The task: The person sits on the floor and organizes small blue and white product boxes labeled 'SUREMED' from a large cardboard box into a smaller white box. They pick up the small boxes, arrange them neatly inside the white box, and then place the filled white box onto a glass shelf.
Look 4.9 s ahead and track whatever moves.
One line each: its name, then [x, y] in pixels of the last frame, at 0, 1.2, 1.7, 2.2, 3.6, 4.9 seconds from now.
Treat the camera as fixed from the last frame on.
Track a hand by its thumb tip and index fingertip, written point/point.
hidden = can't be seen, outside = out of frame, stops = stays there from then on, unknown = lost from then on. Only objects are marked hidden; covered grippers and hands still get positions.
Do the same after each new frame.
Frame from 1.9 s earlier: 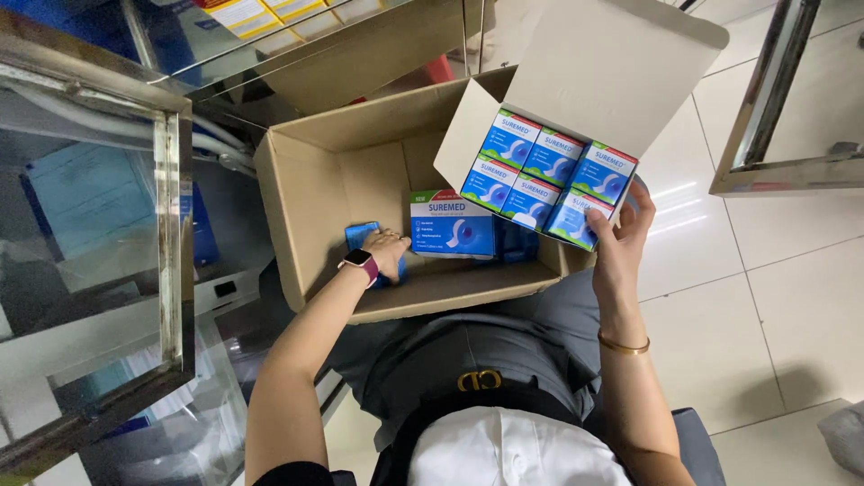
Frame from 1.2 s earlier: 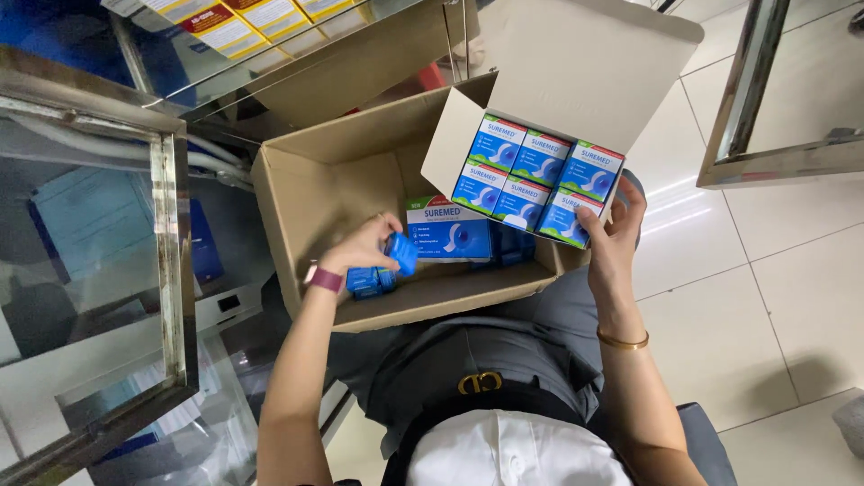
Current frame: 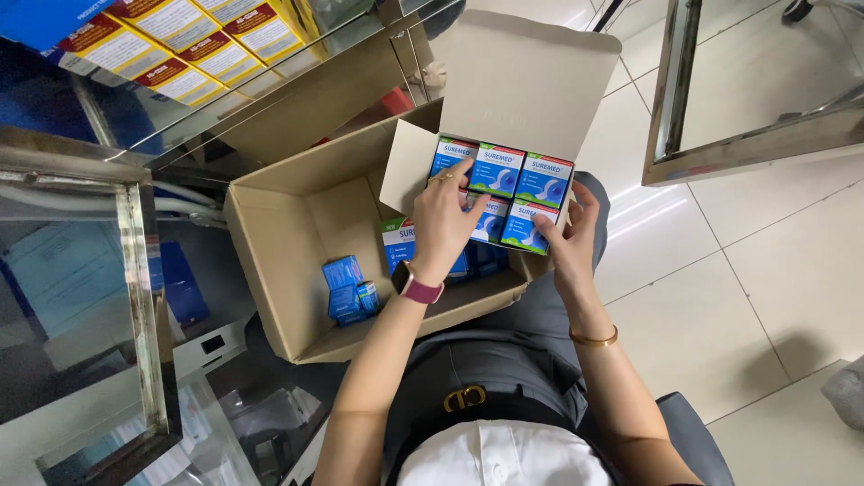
small blue SUREMED tape box: [342, 273] [345, 278] [356, 264] [399, 247] [471, 219] [426, 230]
left hand: [486, 198]/[469, 160] [358, 282]/[346, 263] [356, 269]/[350, 258] [375, 243]/[419, 216] [470, 219]/[454, 204] [339, 263]/[342, 254]

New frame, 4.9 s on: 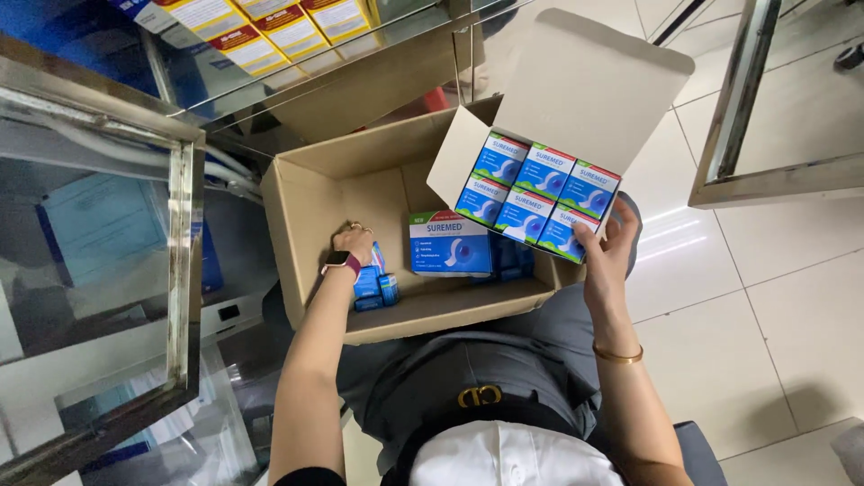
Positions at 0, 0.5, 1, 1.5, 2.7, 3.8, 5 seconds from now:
small blue SUREMED tape box: [370, 254] [425, 235] [496, 181] [504, 172] [507, 156] stops
small blue SUREMED tape box: [366, 282] [366, 282] hidden hidden [370, 289] [526, 225] [526, 218]
left hand: [362, 248]/[365, 239] [413, 239]/[408, 204] [480, 181]/[482, 150] [470, 173]/[494, 135] [399, 280]/[382, 258] [530, 247]/[513, 206] [471, 218]/[456, 191]

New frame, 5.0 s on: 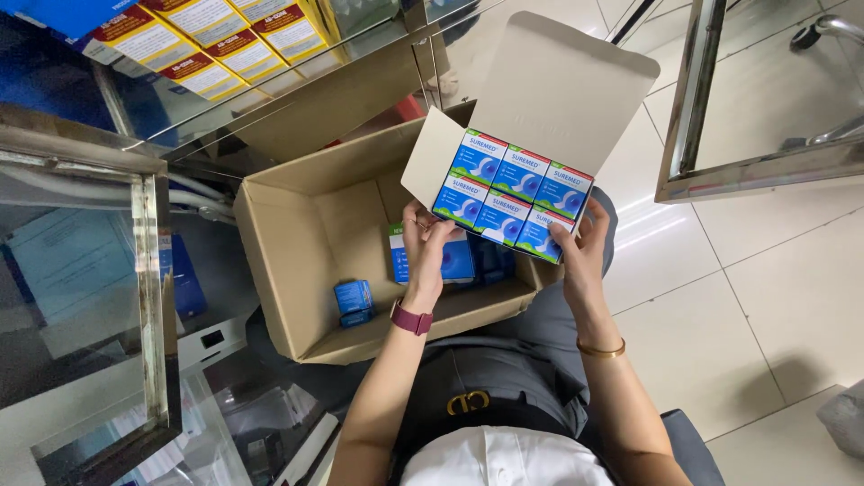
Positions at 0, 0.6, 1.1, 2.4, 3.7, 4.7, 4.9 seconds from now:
left hand: [447, 222]/[431, 197] [413, 200]/[435, 190] [453, 206]/[439, 188] [508, 247]/[481, 239] [485, 242]/[475, 248] [481, 242]/[472, 243] [482, 242]/[491, 240]
right hand: [555, 226]/[585, 200] [592, 223]/[598, 202] [578, 215]/[592, 198] [552, 202]/[564, 184] [492, 246]/[483, 156] [501, 259]/[482, 164] [513, 256]/[490, 161]

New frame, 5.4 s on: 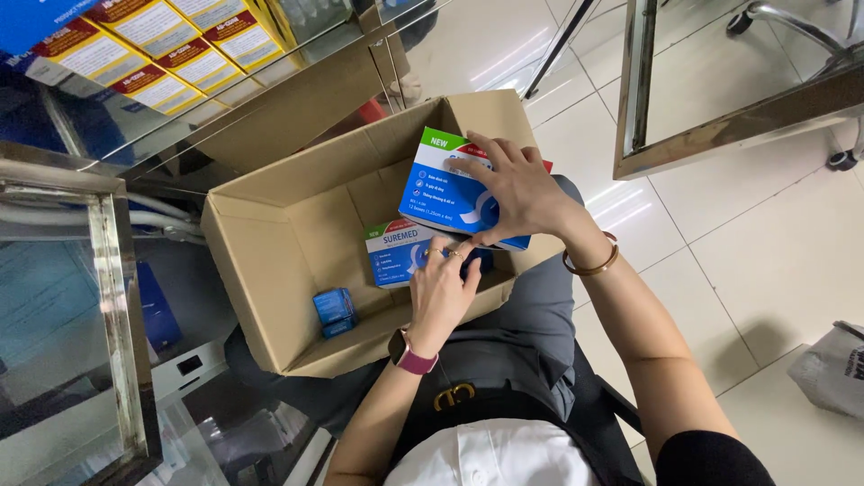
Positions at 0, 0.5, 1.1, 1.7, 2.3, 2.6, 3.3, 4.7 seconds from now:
left hand: [477, 261]/[472, 243] [487, 273]/[498, 248] [466, 257]/[472, 238] [441, 239]/[410, 227] [430, 226]/[420, 205] [430, 230]/[424, 208] [451, 235]/[428, 212] [409, 228]/[372, 219]
right hand: [479, 252]/[451, 162] [478, 248]/[451, 166] [473, 250]/[455, 165] [477, 243]/[456, 166] [472, 247]/[450, 167] [475, 246]/[454, 167] [475, 248]/[449, 170] [492, 196]/[507, 155]

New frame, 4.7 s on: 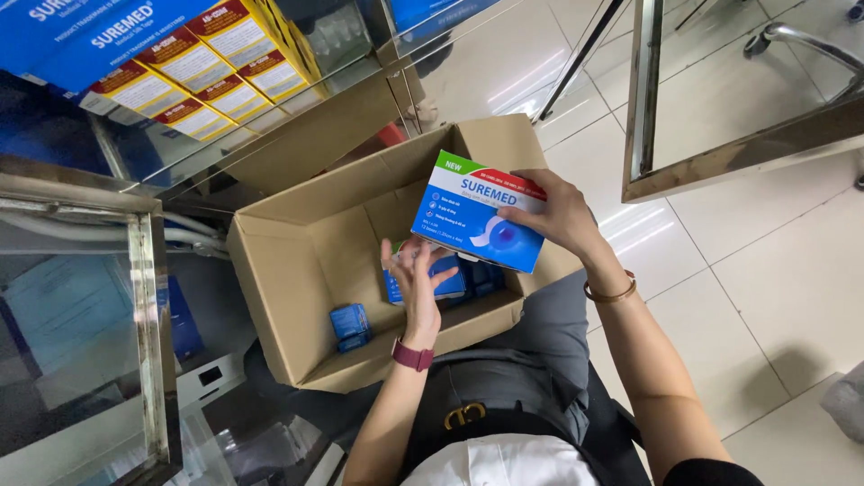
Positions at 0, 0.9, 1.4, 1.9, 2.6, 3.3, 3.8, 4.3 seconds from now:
left hand: [421, 248]/[387, 238] [469, 256]/[465, 256] [470, 254]/[464, 254] [466, 252]/[453, 249] [466, 251]/[457, 255] [458, 248]/[438, 242] [458, 246]/[450, 239] [473, 246]/[460, 237]
right hand: [501, 217]/[516, 178] [534, 190]/[532, 182] [534, 190]/[532, 182] [536, 191]/[535, 182] [538, 190]/[535, 188] [544, 182]/[533, 178] [540, 193]/[537, 183] [550, 202]/[549, 194]

